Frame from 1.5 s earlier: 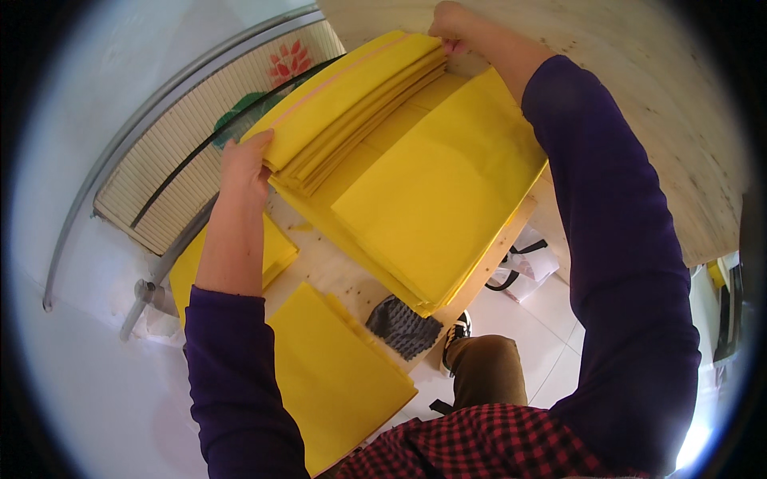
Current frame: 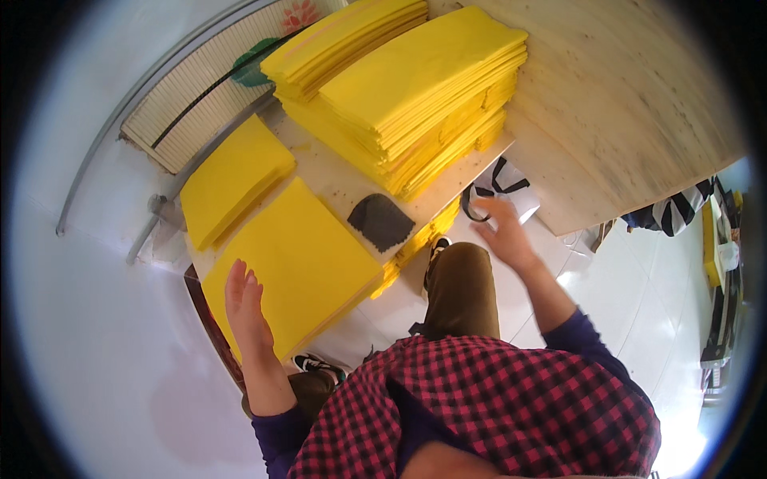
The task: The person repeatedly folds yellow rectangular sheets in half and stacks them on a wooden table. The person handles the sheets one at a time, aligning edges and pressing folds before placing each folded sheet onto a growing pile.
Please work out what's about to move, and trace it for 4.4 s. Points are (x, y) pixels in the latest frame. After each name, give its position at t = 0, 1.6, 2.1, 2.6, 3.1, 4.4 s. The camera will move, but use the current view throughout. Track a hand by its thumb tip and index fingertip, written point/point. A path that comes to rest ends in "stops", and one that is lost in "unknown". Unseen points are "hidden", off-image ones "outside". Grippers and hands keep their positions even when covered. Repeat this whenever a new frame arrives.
batch of flat yellow sheets: (294, 266) (294, 266) (294, 266) (294, 266) (294, 266) (280, 291)
left hand: (250, 277)/(238, 261) (260, 385)/(249, 371) (306, 352)/(286, 332) (322, 336)/(303, 312) (296, 352)/(283, 333) (224, 345)/(224, 339)
right hand: (476, 221)/(478, 204) (427, 295)/(428, 263) (410, 328)/(401, 305) (410, 332)/(401, 311) (434, 320)/(431, 296) (316, 259)/(311, 249)

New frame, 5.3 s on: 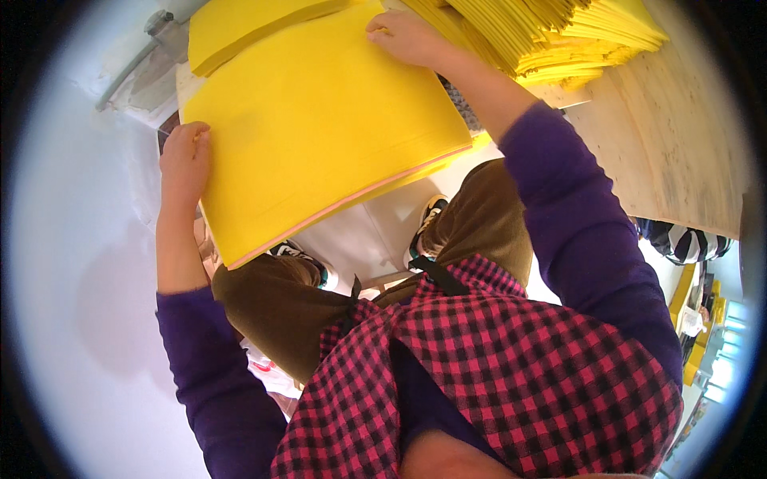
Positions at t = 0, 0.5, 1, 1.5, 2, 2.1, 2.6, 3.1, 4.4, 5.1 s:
batch of flat yellow sheets: (321, 126) (321, 129) (301, 122) (295, 115) (313, 121) (313, 128) (320, 132) (318, 130) stops
left hand: (204, 134)/(203, 128) (205, 140)/(206, 133) (203, 161)/(203, 150) (204, 167)/(205, 163) (214, 158)/(216, 156) (216, 144)/(216, 141) (217, 129)/(216, 126) (217, 144)/(217, 139) (250, 196)/(247, 168) (249, 196)/(247, 172)
right hand: (368, 36)/(369, 33) (372, 46)/(372, 38) (347, 110)/(353, 93) (345, 120)/(357, 108) (372, 95)/(373, 85) (365, 80)/(367, 69) (366, 57)/(371, 62) (359, 71)/(361, 65) (430, 91)/(425, 79) (432, 105)/(433, 89)

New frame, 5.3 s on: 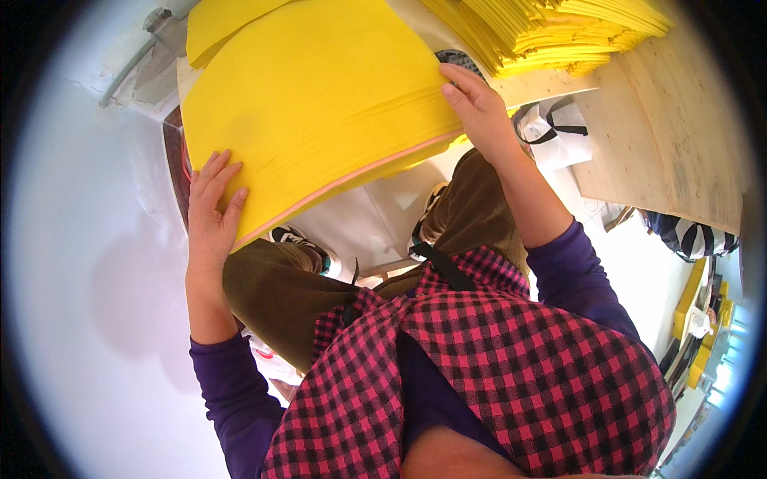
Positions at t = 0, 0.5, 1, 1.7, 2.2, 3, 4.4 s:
batch of flat yellow sheets: (314, 110) (314, 110) (317, 115) (327, 108) (329, 93) (339, 84) (325, 90)
left hand: (238, 189)/(237, 165) (236, 190)/(235, 168) (194, 188)/(199, 163) (181, 168)/(200, 142) (355, 86)/(359, 68) (364, 114)/(363, 89) (373, 122)/(365, 91)
right hand: (442, 87)/(443, 68) (442, 94)/(443, 76) (468, 88)/(460, 74) (463, 68)/(445, 60) (446, 102)/(434, 83) (443, 112)/(429, 88) (438, 92)/(435, 68)

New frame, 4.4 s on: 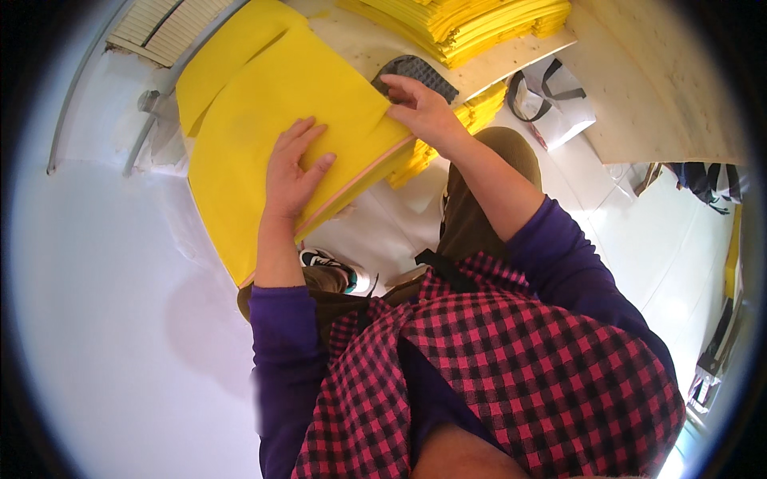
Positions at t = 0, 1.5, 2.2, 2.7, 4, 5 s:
left hand: (332, 157)/(321, 130) (311, 143)/(312, 133) (316, 145)/(316, 139) (315, 145)/(315, 133) (323, 152)/(316, 128) (311, 147)/(308, 125)
right hand: (389, 107)/(383, 84) (392, 113)/(384, 102) (372, 99)/(373, 96) (355, 93)/(356, 93) (345, 87)/(342, 86) (386, 117)/(383, 107)

